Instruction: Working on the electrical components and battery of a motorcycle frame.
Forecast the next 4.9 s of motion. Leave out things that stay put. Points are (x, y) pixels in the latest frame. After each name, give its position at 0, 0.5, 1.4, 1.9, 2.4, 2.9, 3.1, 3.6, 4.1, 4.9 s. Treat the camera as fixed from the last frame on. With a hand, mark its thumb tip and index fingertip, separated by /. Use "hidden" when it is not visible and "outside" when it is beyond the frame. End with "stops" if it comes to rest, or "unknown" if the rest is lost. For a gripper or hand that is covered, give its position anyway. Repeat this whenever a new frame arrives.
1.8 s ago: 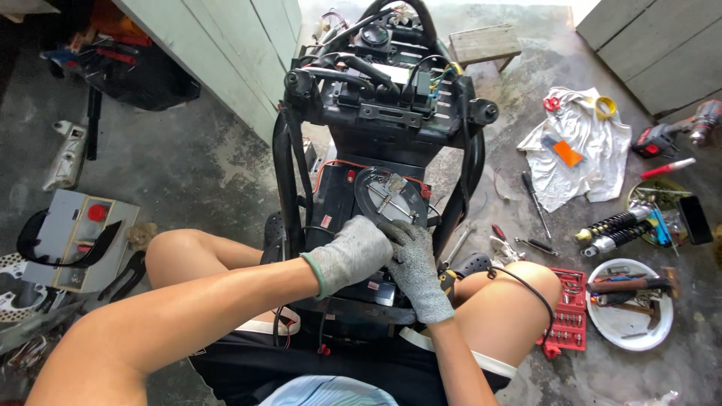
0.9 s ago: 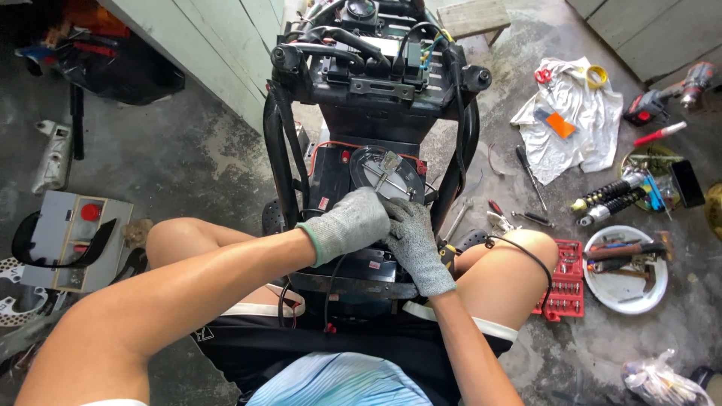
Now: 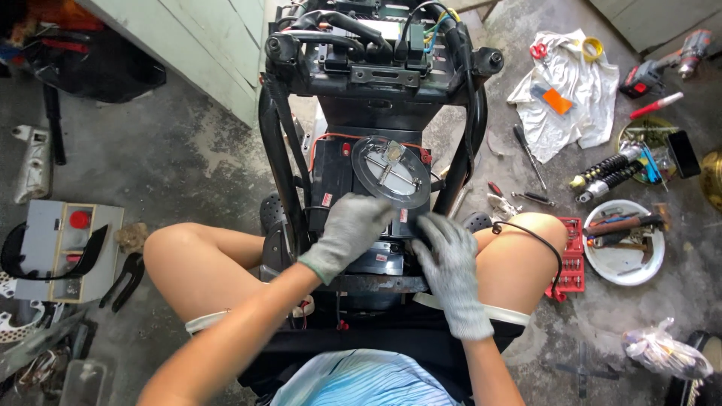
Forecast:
black battery cable with red cap: (340, 284) (340, 284) (346, 187) (321, 208) (319, 245) (315, 227) (319, 230) (340, 246) (354, 255) (328, 250)
left hand: (396, 215)/(389, 211) (348, 321)/(332, 319) (324, 164)/(309, 173) (294, 207)/(287, 206) (300, 286)/(297, 284) (285, 257)/(285, 260) (278, 250)/(274, 241) (372, 223)/(382, 222) (385, 218)/(385, 210) (385, 223)/(379, 217)
right hand: (415, 244)/(423, 218) (399, 250)/(405, 213) (386, 225)/(394, 212) (384, 231)/(383, 213) (378, 231)/(383, 216) (377, 228)/(385, 216) (379, 233)/(389, 201) (387, 233)/(392, 207) (390, 232)/(401, 205) (389, 232)/(399, 206)

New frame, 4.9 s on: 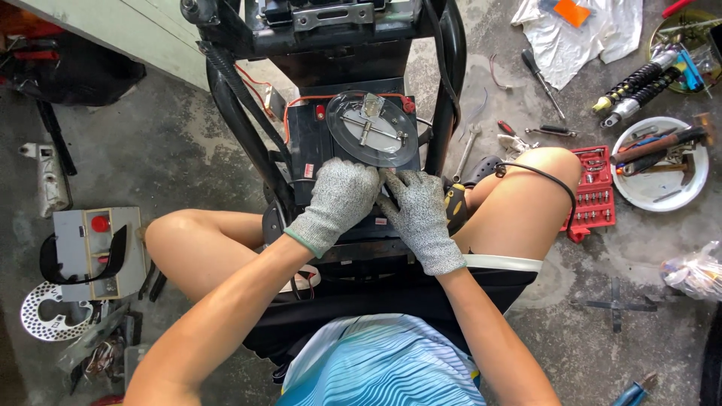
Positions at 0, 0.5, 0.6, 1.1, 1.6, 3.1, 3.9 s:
black battery cable with red cap: (318, 225) (304, 224) (302, 223) (288, 251) (291, 250) (323, 181) (314, 161)
left hand: (373, 190)/(367, 184) (368, 181)/(361, 189) (373, 171)/(361, 190) (367, 184)/(372, 175) (373, 179)/(362, 182) (273, 199)/(277, 177) (290, 171)/(280, 175)
right hand: (378, 199)/(385, 170) (372, 189)/(373, 177) (375, 187)/(374, 175) (371, 201)/(375, 174) (371, 188)/(376, 170) (373, 193)/(382, 179) (366, 188)/(376, 178)

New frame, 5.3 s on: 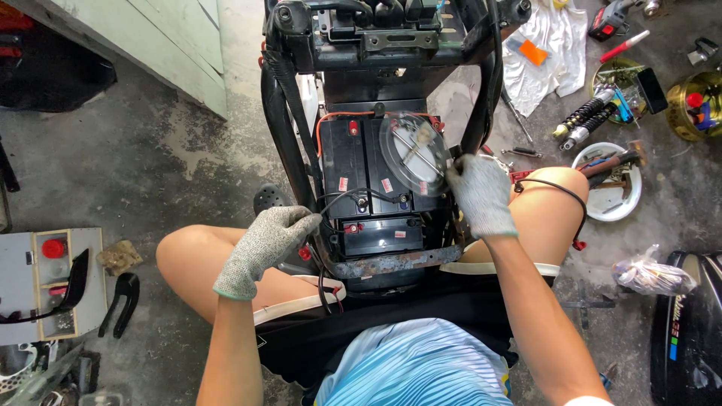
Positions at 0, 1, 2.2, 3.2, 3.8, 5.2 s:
round clear lid holding screws: (415, 155) (433, 181) (432, 185) (431, 179) (432, 173) (429, 180)
black battery cable with red cap: (344, 194) (390, 144) (371, 156) (356, 160) (367, 161) (366, 171)
left hand: (317, 219)/(312, 233) (361, 126)/(352, 131) (353, 125)/(336, 109) (340, 122)/(327, 127) (375, 116)/(364, 118) (363, 119)/(356, 127)
right hand: (449, 169)/(459, 168) (420, 164)/(415, 146) (403, 145)/(407, 146) (362, 189)/(359, 173) (422, 181)/(422, 170) (383, 192)/(373, 173)

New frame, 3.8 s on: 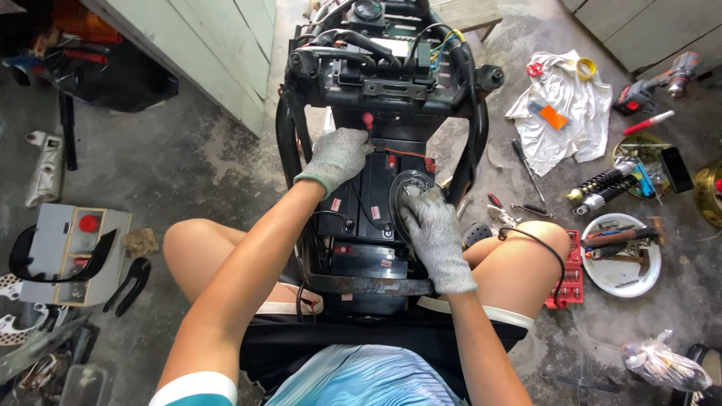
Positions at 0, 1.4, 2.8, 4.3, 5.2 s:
black battery cable with red cap: (360, 187) (360, 196) (365, 201) (365, 198) (364, 194)
left hand: (372, 148)/(363, 148) (363, 150)/(358, 156) (352, 152)/(349, 144) (364, 144)/(354, 147) (331, 156)/(334, 145)
right hand: (404, 213)/(407, 203) (369, 218)/(363, 199) (372, 216)/(366, 175) (366, 150)/(368, 146) (362, 150)/(367, 147)

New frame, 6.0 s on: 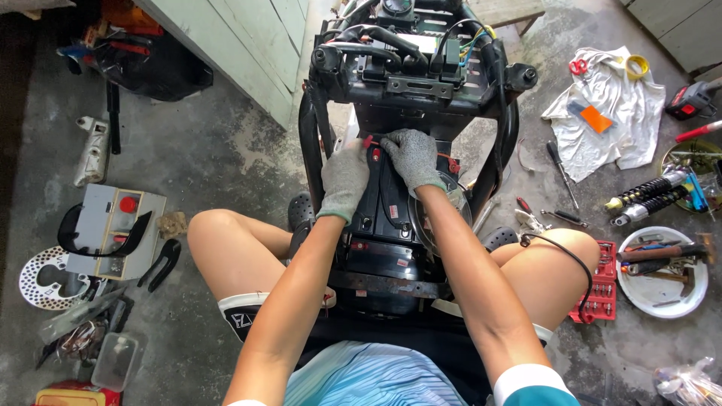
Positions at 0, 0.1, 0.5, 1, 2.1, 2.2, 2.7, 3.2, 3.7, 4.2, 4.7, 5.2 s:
left hand: (364, 148)/(360, 149) (366, 153)/(360, 153) (368, 156)/(367, 154) (370, 158)/(370, 155) (373, 134)/(378, 134) (378, 137)/(380, 136) (380, 135)/(386, 135) (374, 148)/(384, 137) (371, 139)/(383, 132) (378, 131)/(380, 130) stops
right hand: (381, 141)/(387, 139) (384, 142)/(388, 137) (389, 144)/(381, 133) (382, 161)/(385, 153) (394, 167)/(389, 158) (394, 167)/(390, 160) (389, 166)/(388, 157) (385, 185)/(389, 148) (381, 187)/(391, 146) (378, 187)/(394, 135) (393, 199)/(387, 172) (387, 197)/(385, 185)

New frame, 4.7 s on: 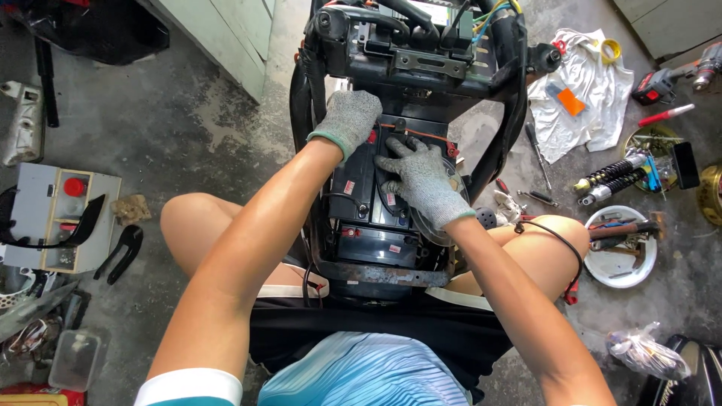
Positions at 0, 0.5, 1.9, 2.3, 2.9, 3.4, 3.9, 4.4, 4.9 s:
left hand: (365, 118)/(370, 117) (368, 115)/(370, 114) (365, 124)/(370, 116) (370, 114)/(373, 112) (365, 120)/(372, 114) (367, 128)/(373, 116) (365, 129)/(371, 116) (360, 113)/(364, 108) (349, 113)/(361, 125)
right hand: (386, 192)/(379, 163) (380, 191)/(377, 177) (378, 194)/(376, 183) (378, 191)/(378, 181) (380, 190)/(379, 181) (379, 192)/(377, 182) (379, 193)/(378, 184) (382, 182)/(374, 146) (389, 147)/(367, 134)

